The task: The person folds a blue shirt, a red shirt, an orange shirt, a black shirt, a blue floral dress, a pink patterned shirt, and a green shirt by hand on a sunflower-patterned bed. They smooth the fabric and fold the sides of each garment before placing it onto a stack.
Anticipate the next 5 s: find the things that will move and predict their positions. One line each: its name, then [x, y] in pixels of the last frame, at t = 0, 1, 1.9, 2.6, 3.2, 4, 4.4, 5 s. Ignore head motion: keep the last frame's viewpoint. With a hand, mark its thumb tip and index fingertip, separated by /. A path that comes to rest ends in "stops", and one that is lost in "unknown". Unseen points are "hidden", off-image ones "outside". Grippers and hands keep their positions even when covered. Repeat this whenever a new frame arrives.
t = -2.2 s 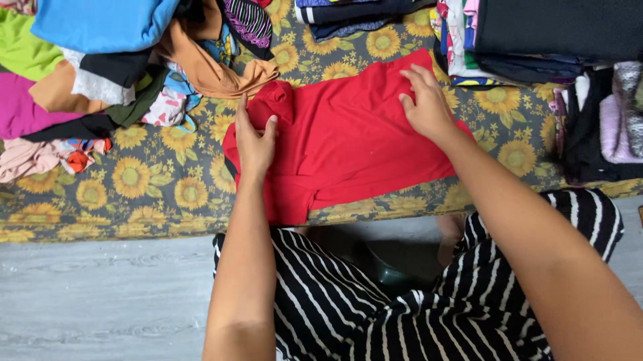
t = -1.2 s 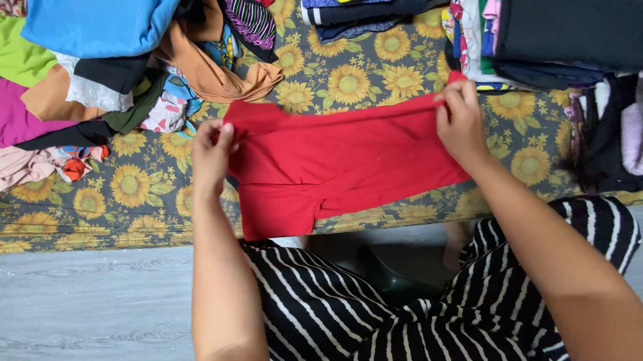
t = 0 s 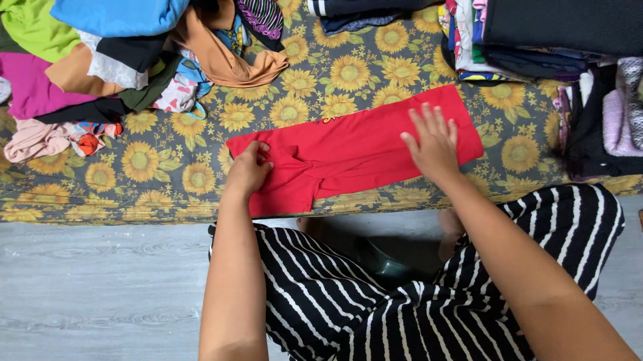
red shirt with black collar: [352, 152] [320, 163] [333, 158] [313, 160] [298, 171] [377, 94] [381, 146] [413, 151]
left hand: [272, 165]/[266, 150] [311, 147]/[308, 134] [336, 124]/[333, 115] [285, 131]/[281, 124] [266, 147]/[265, 147] [304, 113]/[324, 123] [350, 151]/[341, 143] [375, 135]/[372, 123]
right hand: [403, 136]/[411, 110] [344, 159]/[350, 133] [393, 150]/[395, 149] [298, 192]/[296, 184] [302, 195]/[298, 165] [385, 144]/[382, 129] [401, 173]/[414, 147] [434, 142]/[432, 131]

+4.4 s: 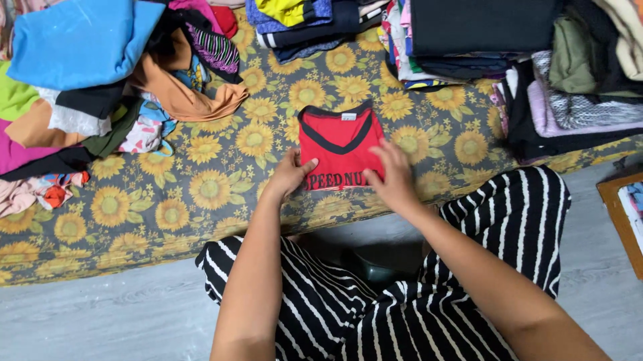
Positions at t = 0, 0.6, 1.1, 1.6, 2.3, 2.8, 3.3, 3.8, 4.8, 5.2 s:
red shirt with black collar: [340, 150] [360, 150] outside outside [497, 3] stops
orange shirt with cartoon print: [181, 95] [181, 95] [181, 95] [181, 95] [181, 95] [181, 95] [183, 72] [241, 116] [291, 152] [328, 166]
left hand: [317, 160]/[308, 153] [333, 141]/[332, 132] [308, 127]/[323, 125] [300, 127]/[317, 125] [251, 130]/[259, 126] [271, 146]/[252, 137] [257, 136]/[224, 117] [282, 163]/[275, 159] [326, 178]/[324, 154] [348, 165]/[347, 145]
right hand: [365, 174]/[372, 149] [387, 141]/[386, 133] outside outside outside [216, 115]/[207, 102] [200, 64]/[205, 69] [319, 35]/[313, 39] [385, 146]/[378, 138] [431, 133]/[423, 118]

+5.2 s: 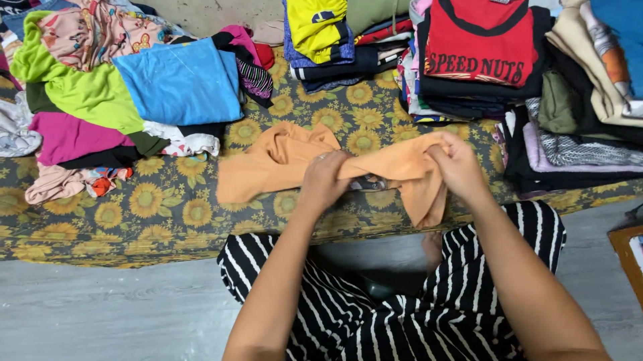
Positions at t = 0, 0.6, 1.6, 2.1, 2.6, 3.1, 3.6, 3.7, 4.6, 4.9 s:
orange shirt with cartoon print: [332, 168] [329, 177] [296, 156] [306, 155] [269, 53] [318, 161] [319, 149] [320, 150] [321, 158] [318, 165]
left hand: [350, 174]/[351, 156] [365, 168]/[353, 146] [77, 122]/[94, 130] [91, 93]/[89, 90] [44, 152]/[49, 149] [228, 254]/[229, 247] [216, 176]/[214, 173] [224, 182]/[216, 173] [229, 222]/[222, 214] [219, 192]/[210, 184]
right hand: [424, 152]/[418, 139] [385, 167]/[371, 143] [482, 85]/[466, 73] [441, 85]/[439, 80] [460, 48]/[442, 48] [432, 204]/[422, 200] [424, 152]/[429, 136] [418, 160]/[433, 139] [430, 178]/[438, 160] [424, 166]/[431, 148]

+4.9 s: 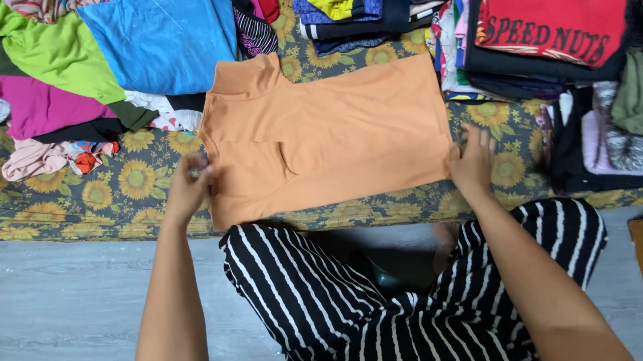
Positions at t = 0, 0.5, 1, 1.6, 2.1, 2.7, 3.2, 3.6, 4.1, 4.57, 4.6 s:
orange shirt with cartoon print: [327, 138] [332, 152] [333, 157] [330, 171] [326, 164] [327, 158] [320, 158] [292, 165] [293, 163] [258, 165] [256, 166]
left hand: [213, 169]/[202, 158] [228, 93]/[204, 79] [223, 99]/[225, 104] [219, 175]/[220, 180] [218, 184]/[209, 180] [300, 176]/[300, 155] [299, 154]/[297, 141] [320, 160]/[303, 132] [308, 150]/[307, 142] [260, 150]/[274, 155] [255, 152]/[269, 160]
right hand: [452, 146]/[464, 125] [409, 95]/[399, 74] [408, 99]/[400, 80] [428, 162]/[423, 154] [425, 158]/[424, 142] [434, 140]/[452, 128] [385, 126]/[388, 110] [337, 168]/[336, 142] [361, 153]/[370, 143] [268, 183]/[262, 165] [263, 185]/[254, 168]

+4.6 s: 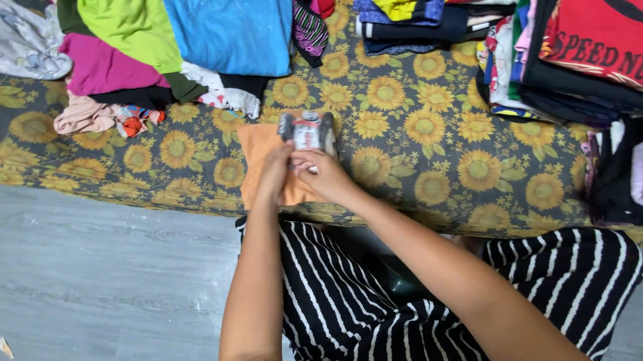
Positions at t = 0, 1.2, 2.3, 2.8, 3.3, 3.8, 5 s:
orange shirt with cartoon print: [291, 155] [374, 85] [458, 133] [633, 4] outside outside outside
left hand: [293, 142]/[305, 151] [298, 135]/[303, 133] [395, 158]/[396, 162] [385, 156]/[387, 159] [379, 156]/[380, 158] [352, 149]/[353, 144] [311, 142]/[298, 129]
right hand: [297, 174]/[291, 156] [381, 130]/[393, 99] [501, 134]/[493, 115] outside outside outside [258, 96]/[248, 90]

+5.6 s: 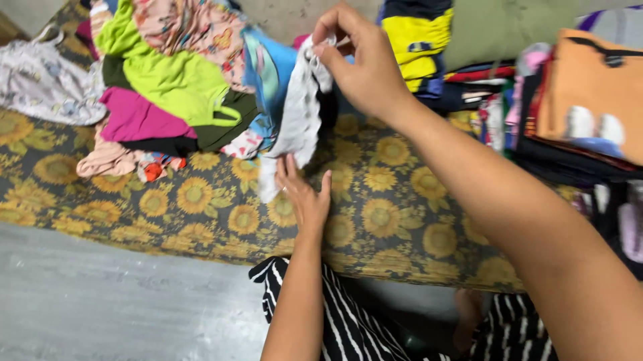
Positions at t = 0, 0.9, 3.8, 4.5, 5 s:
black top with white lace trim: [301, 110] [618, 166] [519, 154] [495, 200] [460, 124]
folded light blue shirt: [269, 75] [401, 220] [275, 61] stops
left hand: [328, 174]/[289, 154] [375, 207]/[348, 180] [365, 158]/[358, 148] [376, 192]/[369, 178] [343, 131]/[356, 118]
right hand: [318, 48]/[323, 38] outside [640, 71]/[633, 74] [581, 99]/[584, 86] [586, 158]/[582, 141]

